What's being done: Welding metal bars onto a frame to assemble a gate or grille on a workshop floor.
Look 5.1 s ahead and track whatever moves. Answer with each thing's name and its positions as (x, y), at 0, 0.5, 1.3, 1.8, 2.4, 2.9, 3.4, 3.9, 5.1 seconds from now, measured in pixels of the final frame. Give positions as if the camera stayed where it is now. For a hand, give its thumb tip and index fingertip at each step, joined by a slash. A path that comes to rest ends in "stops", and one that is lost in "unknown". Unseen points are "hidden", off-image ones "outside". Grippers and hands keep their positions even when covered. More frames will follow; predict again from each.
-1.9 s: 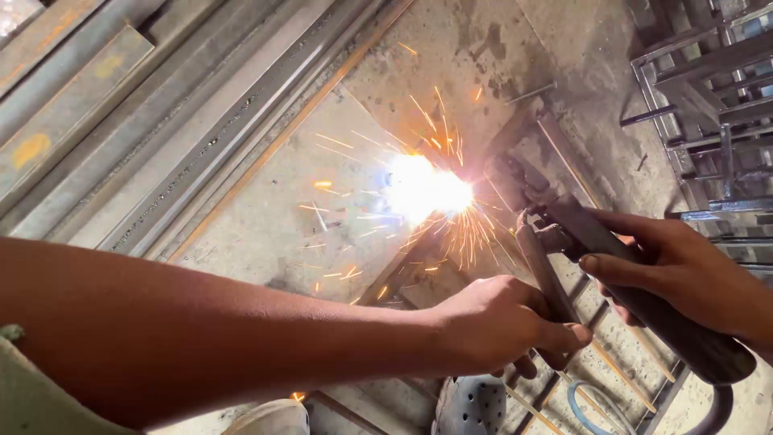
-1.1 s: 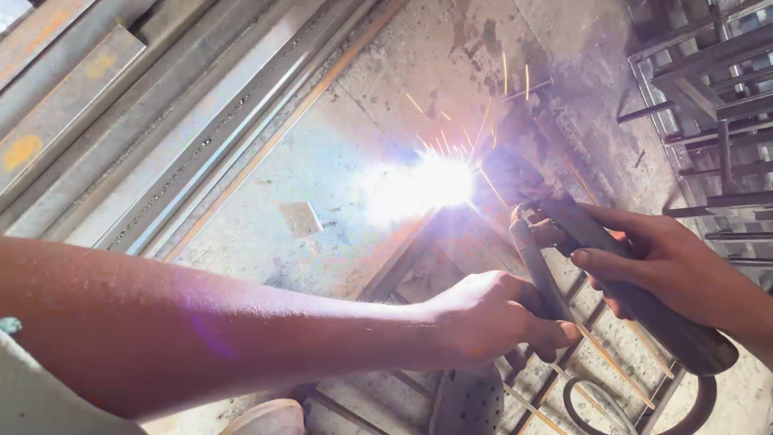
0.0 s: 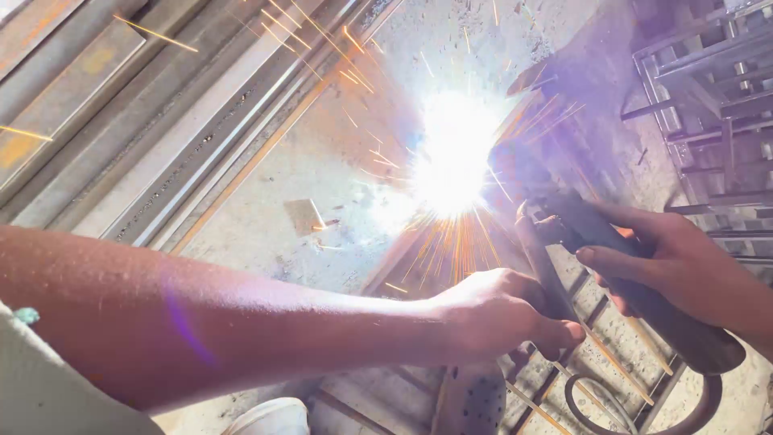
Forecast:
black welding electrode holder with rod: (601, 247) (606, 246) (607, 245) (533, 277) (524, 276) (532, 279) (529, 274) stops
left hand: (579, 334)/(561, 339) (580, 334)/(566, 334) (570, 331)/(557, 333) (533, 368)/(528, 372) (525, 369)/(521, 371) (518, 363)/(526, 369) (527, 368)/(523, 355) (526, 373)/(519, 372) (525, 373)/(513, 369)
right hand: (584, 262)/(577, 207) (593, 260)/(580, 210) (584, 259)/(578, 203) (539, 322)/(522, 232) (524, 314)/(510, 225) (529, 313)/(531, 234) (528, 311)/(526, 232) (523, 315)/(516, 235) (515, 304)/(517, 228)

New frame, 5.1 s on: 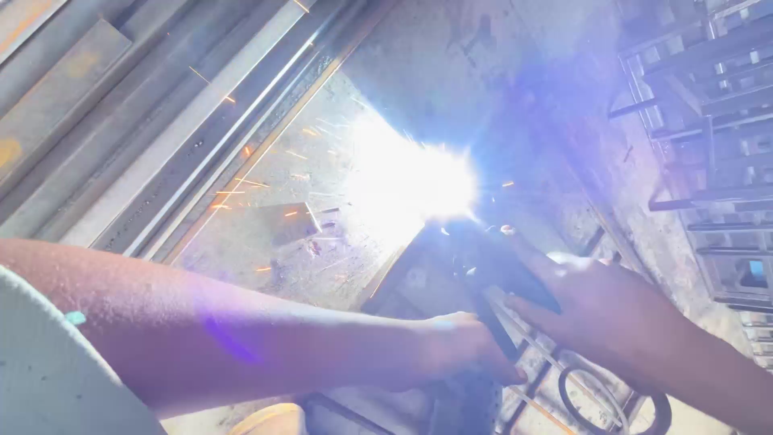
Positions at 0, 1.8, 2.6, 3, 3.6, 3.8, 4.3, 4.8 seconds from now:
black welding electrode holder with rod: (519, 278) (609, 197) (608, 199) (614, 198) (618, 200) (623, 201) (623, 214) (639, 214)
left hand: (522, 376)/(510, 372) (511, 377)/(510, 373) (517, 376)/(508, 363) (511, 371)/(502, 360) (522, 375)/(510, 358) (521, 374)/(511, 364) (524, 378)/(512, 358) (530, 382)/(511, 356)
right hand: (511, 309)/(512, 233) (593, 177)/(596, 206) (590, 173)/(590, 212) (594, 171)/(596, 210) (602, 184)/(586, 202) (614, 175)/(604, 209) (611, 190)/(599, 210) (654, 213)/(623, 193)

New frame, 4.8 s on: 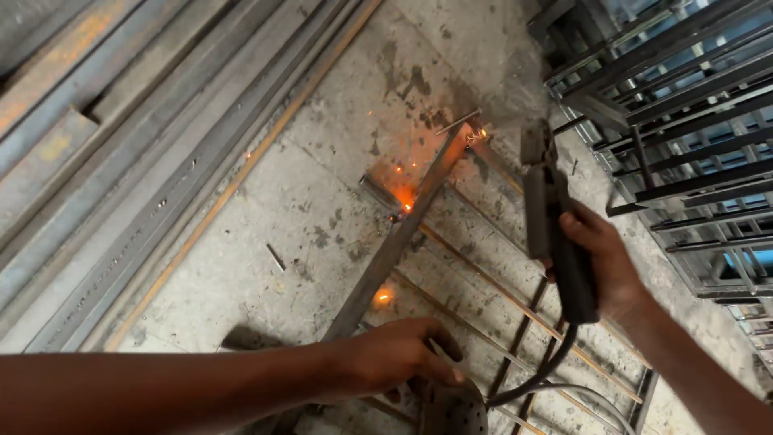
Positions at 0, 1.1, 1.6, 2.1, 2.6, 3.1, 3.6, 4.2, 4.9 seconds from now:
black welding electrode holder with rod: (558, 220) (599, 268) outside outside (695, 433) outside outside outside outside
short steel angle piece: (250, 338) (304, 327) (341, 251) (574, 268) outside (770, 399) (704, 426) (699, 434) (687, 430)
left hand: (460, 379)/(454, 362) (259, 383)/(290, 349) (323, 257)/(362, 243) unknown
right hand: (565, 218)/(546, 203) (588, 330)/(603, 265) unknown

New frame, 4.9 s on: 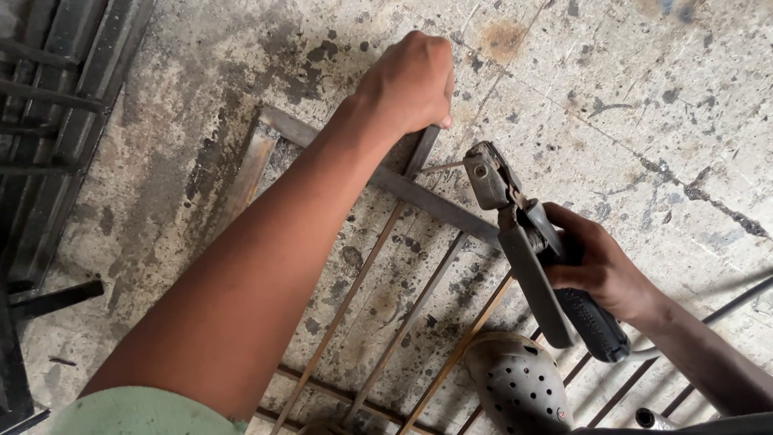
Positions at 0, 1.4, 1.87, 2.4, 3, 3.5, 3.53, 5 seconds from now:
black welding electrode holder with rod: (540, 251) (534, 242) (534, 241) (535, 240) (556, 250) (547, 257) (546, 257) (535, 253)
short steel angle piece: (423, 145) (426, 139) (418, 144) (417, 144) (419, 141) (431, 136) (432, 135) (465, 120)
left hand: (442, 112)/(431, 103) (446, 80)/(434, 71) (442, 115)/(437, 90) (438, 100)/(438, 77) (432, 91)/(440, 88) (434, 88)/(445, 100) (433, 90)/(444, 100) (452, 102)/(464, 93)
right hand: (542, 279)/(520, 236) (529, 259)/(503, 220) (538, 256)/(503, 214) (529, 246)/(503, 226) (559, 264)/(530, 225) (552, 268)/(520, 227) (551, 268)/(519, 229) (540, 258)/(510, 232)

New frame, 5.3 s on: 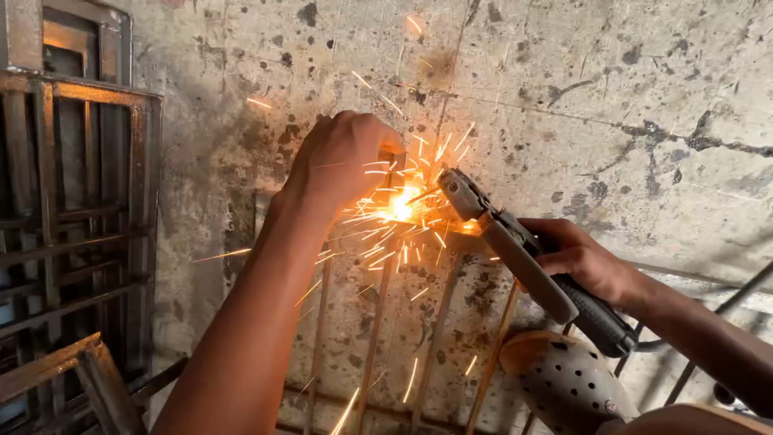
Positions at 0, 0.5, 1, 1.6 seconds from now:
left hand: (377, 160)/(401, 151) (347, 165)/(389, 147) (382, 280)/(389, 268) (509, 307)/(493, 277)
right hand: (536, 275)/(500, 243) (533, 275)/(500, 234) (527, 289)/(496, 238) (527, 288)/(497, 241)

